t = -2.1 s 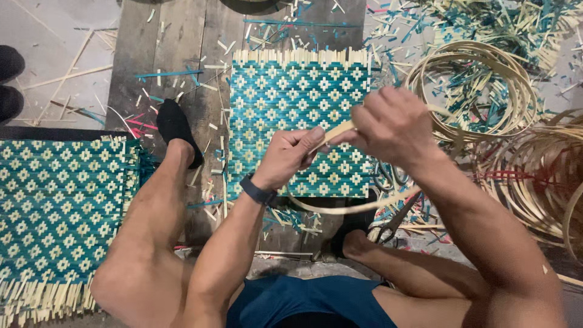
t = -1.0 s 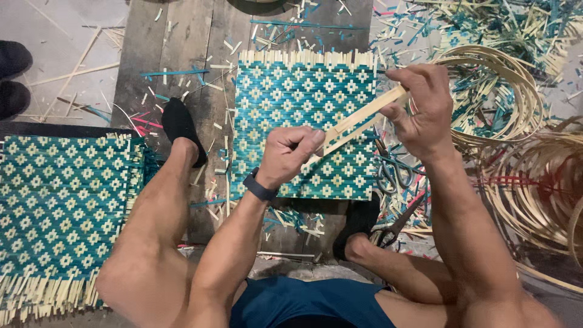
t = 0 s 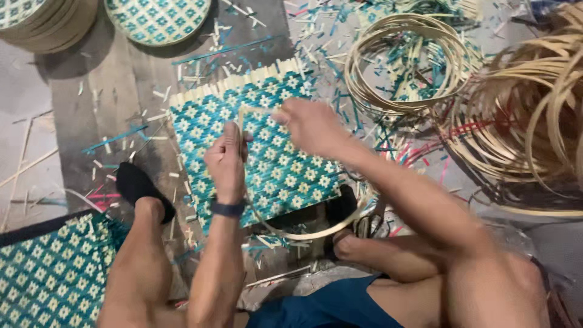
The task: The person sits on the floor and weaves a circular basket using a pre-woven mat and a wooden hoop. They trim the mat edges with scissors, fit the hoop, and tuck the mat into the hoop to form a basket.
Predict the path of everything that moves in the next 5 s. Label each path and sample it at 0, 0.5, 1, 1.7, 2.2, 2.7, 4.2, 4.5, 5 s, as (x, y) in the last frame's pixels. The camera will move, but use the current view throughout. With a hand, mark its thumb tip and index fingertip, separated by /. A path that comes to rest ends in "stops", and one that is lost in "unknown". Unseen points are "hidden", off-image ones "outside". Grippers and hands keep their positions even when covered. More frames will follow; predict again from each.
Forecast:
thin bamboo hoop: (305, 173) (325, 156) (424, 68) (415, 24) stops
thin bamboo hoop: hidden hidden hidden hidden hidden (428, 66) (285, 97) (283, 150) (322, 182)
bundle of bamboo hoops: (405, 62) (405, 62) (405, 62) (405, 62) (398, 62) (395, 72) (386, 88) stops
left hand: (225, 129)/(246, 142) (258, 127)/(268, 140) (131, 95)/(136, 94) (234, 145)/(230, 139) (248, 150)/(243, 146) (248, 154)/(244, 147) (258, 138)/(261, 125) (240, 136)/(255, 142) (226, 118)/(275, 159)
right hand: (276, 111)/(289, 119) (325, 44)/(318, 54) outside/(548, 2) (397, 114)/(402, 91) (404, 107)/(403, 99) (412, 91)/(414, 89) (306, 68)/(295, 82) (258, 129)/(272, 90) (263, 160)/(293, 136)

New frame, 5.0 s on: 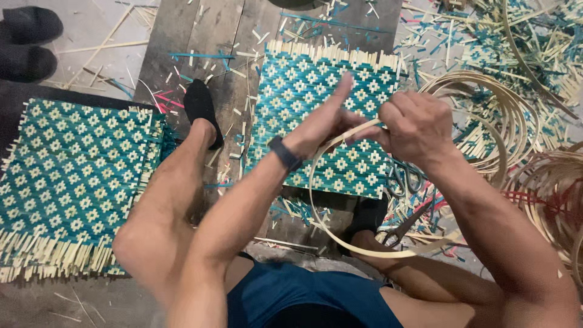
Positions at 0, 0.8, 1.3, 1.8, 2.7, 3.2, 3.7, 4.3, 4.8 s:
thin bamboo hoop: (401, 178) (413, 178) (397, 161) (387, 140) (349, 57) (342, 74) (341, 83) (345, 94) (354, 133)
left hand: (341, 79)/(361, 138) (347, 101)/(344, 135) (338, 101)/(342, 126) (331, 100)/(336, 124) (260, 76)/(275, 98) (249, 70)/(263, 92) (250, 63)/(258, 88) (256, 61)/(263, 86) (283, 72)/(278, 92)
right hand: (353, 134)/(393, 124) (364, 112)/(411, 118) (398, 83)/(418, 111) (445, 71)/(445, 103) (416, 120)/(388, 131) (419, 129)/(392, 149) (418, 137)/(396, 160) (442, 125)/(408, 126) (440, 98)/(438, 126)

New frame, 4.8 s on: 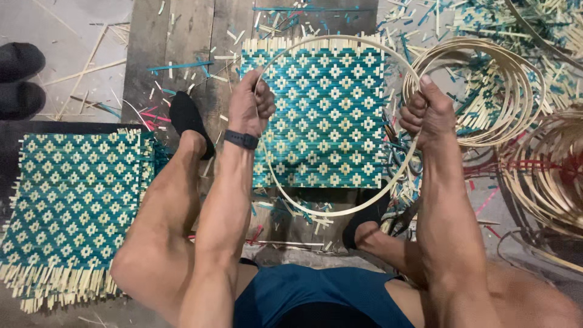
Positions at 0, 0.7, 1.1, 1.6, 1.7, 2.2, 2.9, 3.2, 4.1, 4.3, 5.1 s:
thin bamboo hoop: (340, 125) (339, 69) (336, 112) (336, 136) (338, 142) (335, 136) (314, 103) (313, 112) (309, 119) (313, 120) (312, 134)
left hand: (259, 70)/(256, 91) (248, 94)/(269, 101) (238, 87)/(242, 110) (252, 92)/(262, 111) (248, 92)/(258, 109) (240, 90)/(251, 105) (253, 109)/(247, 102) (255, 119)/(252, 113) (257, 134)/(250, 129) (258, 132)/(250, 129) (256, 138)/(251, 134)
right hand: (428, 77)/(428, 107) (428, 90)/(401, 97) (431, 71)/(424, 93) (383, 84)/(377, 62) (377, 100)/(367, 80) (386, 95)/(374, 78) (373, 108)/(375, 99) (369, 113)/(370, 102) (365, 115)/(367, 113) (368, 118)/(372, 116) (369, 130)/(374, 127)

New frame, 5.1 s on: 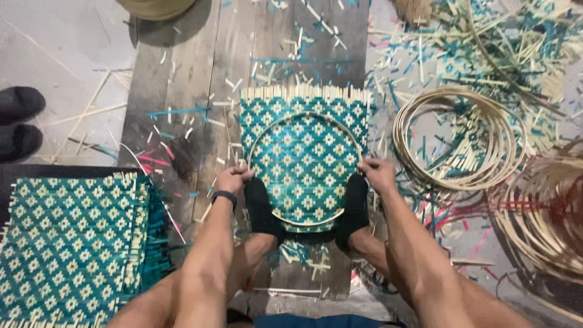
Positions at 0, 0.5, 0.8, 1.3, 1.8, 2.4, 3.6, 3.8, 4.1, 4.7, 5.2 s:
left hand: (251, 173)/(246, 169) (297, 116)/(292, 106) (295, 107)/(291, 108) (298, 110)/(291, 114) (301, 107)/(298, 113) (297, 111)/(285, 115) (293, 108)/(280, 100) (279, 103)/(265, 86) (255, 132)/(252, 133) (253, 138)/(249, 140) (250, 149)/(250, 160)
right hand: (359, 164)/(364, 161) (303, 213)/(289, 188) (291, 219)/(286, 184) (277, 217)/(279, 197) (319, 114)/(318, 115) (330, 124)/(327, 124) (313, 103)/(315, 108) (285, 94)/(284, 101) (265, 118)/(285, 113) (256, 131)/(267, 123) (253, 140)/(273, 131)

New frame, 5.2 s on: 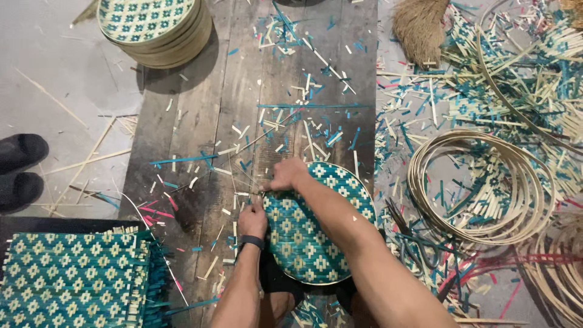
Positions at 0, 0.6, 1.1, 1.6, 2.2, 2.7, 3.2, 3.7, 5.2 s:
thin bamboo hoop: (319, 223) (318, 217) (323, 229) (314, 200) (315, 212) (320, 209) (322, 204) (322, 204) (317, 204)
teal and cream woven mat: (319, 223) (318, 217) (323, 229) (314, 200) (315, 212) (317, 203) stops
bundle of bamboo hoops: (481, 188) (481, 188) (481, 188) (481, 188) (481, 188) (481, 188) (467, 164) (474, 135) (474, 135)
blue-handled scissors: (410, 237) (410, 237) (410, 237) (410, 237) (410, 237) (410, 237) (410, 237) (388, 222) (390, 211)
left hand: (258, 198)/(257, 209) (259, 198)/(258, 210) (264, 206)/(263, 217) (256, 208)/(246, 206) (255, 193)/(264, 194) (245, 199)/(255, 208) (314, 222)/(301, 205) (329, 234)/(314, 221) (346, 223)/(329, 191)
right hand: (262, 191)/(282, 179) (261, 192)/(275, 183) (263, 197)/(276, 186) (438, 237)/(447, 230) (365, 198)/(366, 201) (387, 195)/(376, 193) (433, 209)/(433, 205) (396, 255)/(409, 243) (384, 226)/(392, 220)

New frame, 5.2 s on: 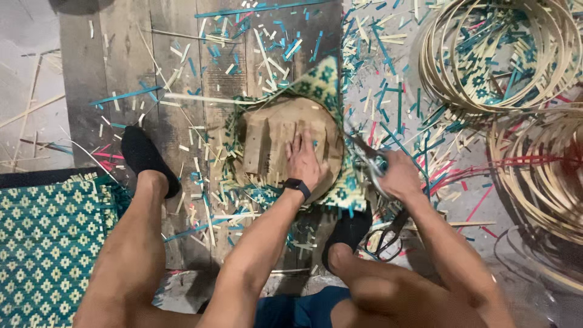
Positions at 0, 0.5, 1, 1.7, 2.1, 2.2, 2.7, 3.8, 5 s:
thin bamboo hoop: (290, 148) (291, 152) (289, 153) (292, 154) (290, 154) (295, 154) (296, 160) (286, 164) (290, 170)
teal and cream woven mat: (296, 144) (294, 148) (293, 153) (291, 158) (286, 160) (289, 160) (289, 161) (279, 159) (284, 161)
round wooden mold: (290, 148) (291, 152) (289, 151) (294, 152) (292, 152) (295, 153) (298, 159) (286, 166) (290, 170)
blue-handled scissors: (369, 157) (362, 153) (357, 147) (371, 143) (356, 132) (364, 136) (370, 139) (363, 150) (354, 142)
left hand: (327, 162)/(305, 127) (327, 167)/(309, 131) (323, 175)/(313, 137) (312, 192)/(320, 156) (304, 182)/(320, 161) (302, 182)/(320, 165) (297, 190)/(316, 179) (331, 154)/(285, 149) (331, 194)/(302, 157)
right hand: (369, 163)/(381, 153) (358, 160)/(365, 149) (357, 149)/(370, 142) (369, 148)/(386, 143) (369, 143)/(373, 136) (371, 146)/(381, 138) (367, 145)/(382, 136) (362, 150)/(372, 144) (364, 145)/(364, 146)

